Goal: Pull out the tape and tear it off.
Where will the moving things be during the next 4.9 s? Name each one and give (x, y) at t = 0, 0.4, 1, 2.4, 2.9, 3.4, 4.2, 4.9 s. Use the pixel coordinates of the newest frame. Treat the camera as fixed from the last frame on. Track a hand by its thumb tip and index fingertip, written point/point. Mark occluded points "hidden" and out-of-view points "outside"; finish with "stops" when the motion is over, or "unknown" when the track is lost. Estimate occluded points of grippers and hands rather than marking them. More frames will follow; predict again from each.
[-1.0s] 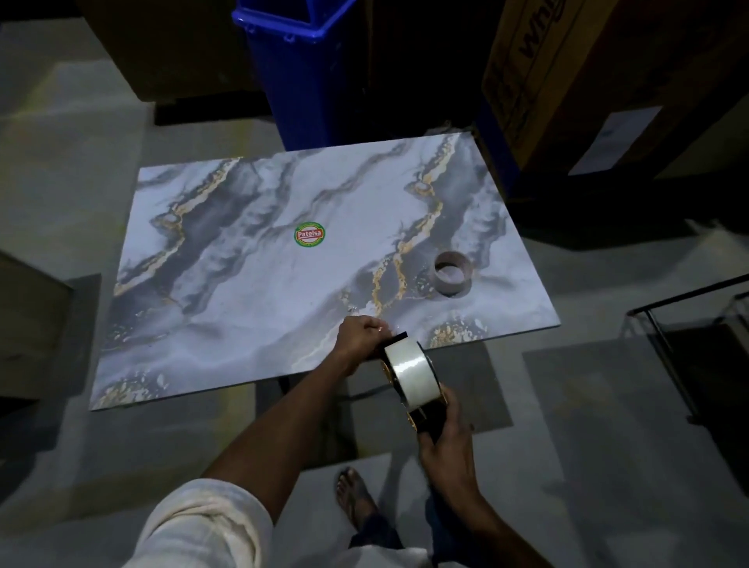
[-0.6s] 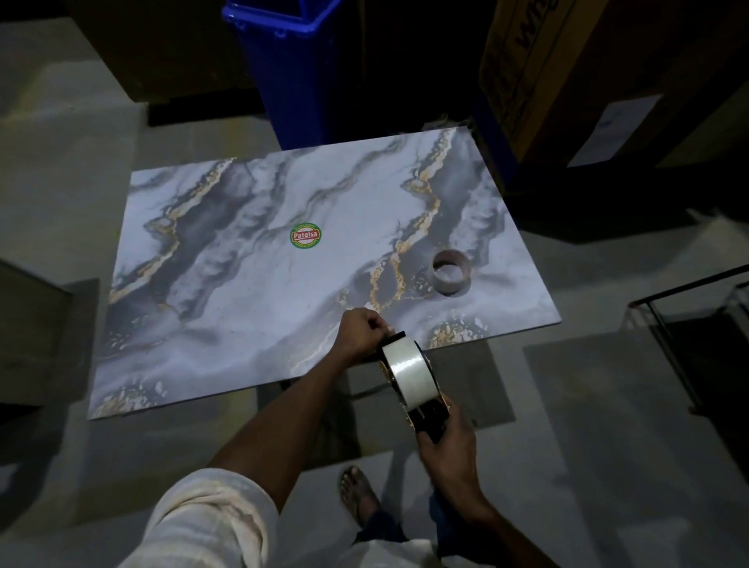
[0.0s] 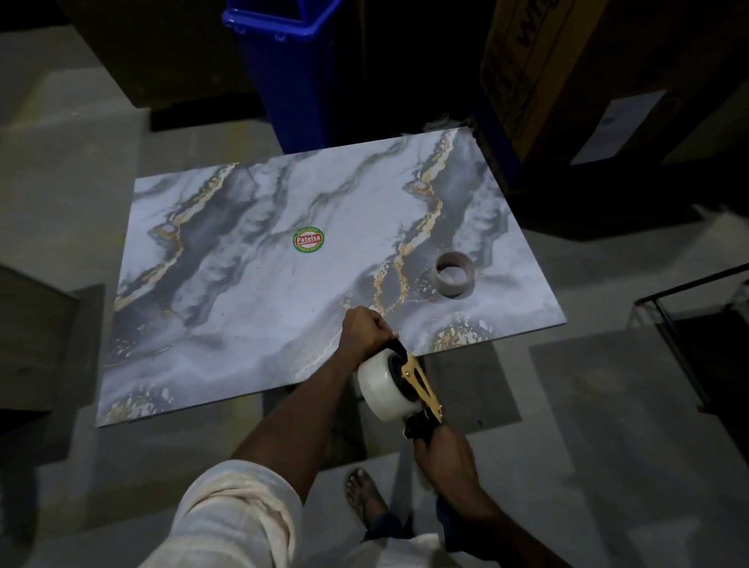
yellow and black tape dispenser with clear tape roll: (401, 389) (400, 389) (378, 404) (452, 449) (398, 355) (384, 301) (358, 241) (341, 227)
left hand: (396, 336)/(386, 339) (395, 337)/(385, 338) (394, 337)/(385, 339) (394, 336)/(384, 342) (362, 306)/(362, 314) (340, 289)/(347, 300) (323, 236)/(324, 236) (296, 206)/(298, 220)
right hand: (422, 435)/(422, 446) (427, 432)/(426, 438) (427, 424)/(422, 416) (498, 483)/(496, 480) (450, 389)/(450, 384) (394, 366)/(388, 358) (376, 281)/(384, 287) (331, 273)/(332, 274)

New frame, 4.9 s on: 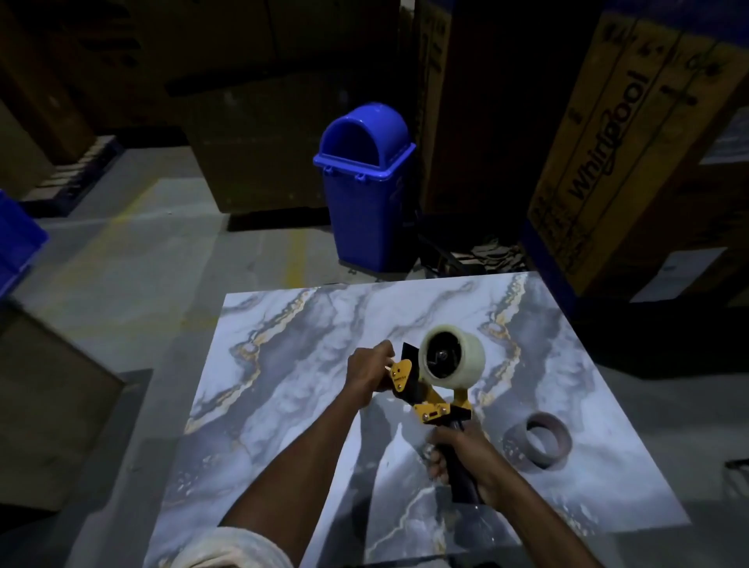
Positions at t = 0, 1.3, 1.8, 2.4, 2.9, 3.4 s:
yellow and black tape dispenser with clear tape roll: (438, 386) hidden (432, 407) (444, 401) (424, 397) (394, 371)
left hand: (390, 356)/(390, 370) (398, 359)/(398, 355) (408, 362)/(409, 354) (390, 334)/(399, 341) (404, 372)/(406, 374) (342, 373)/(358, 388)

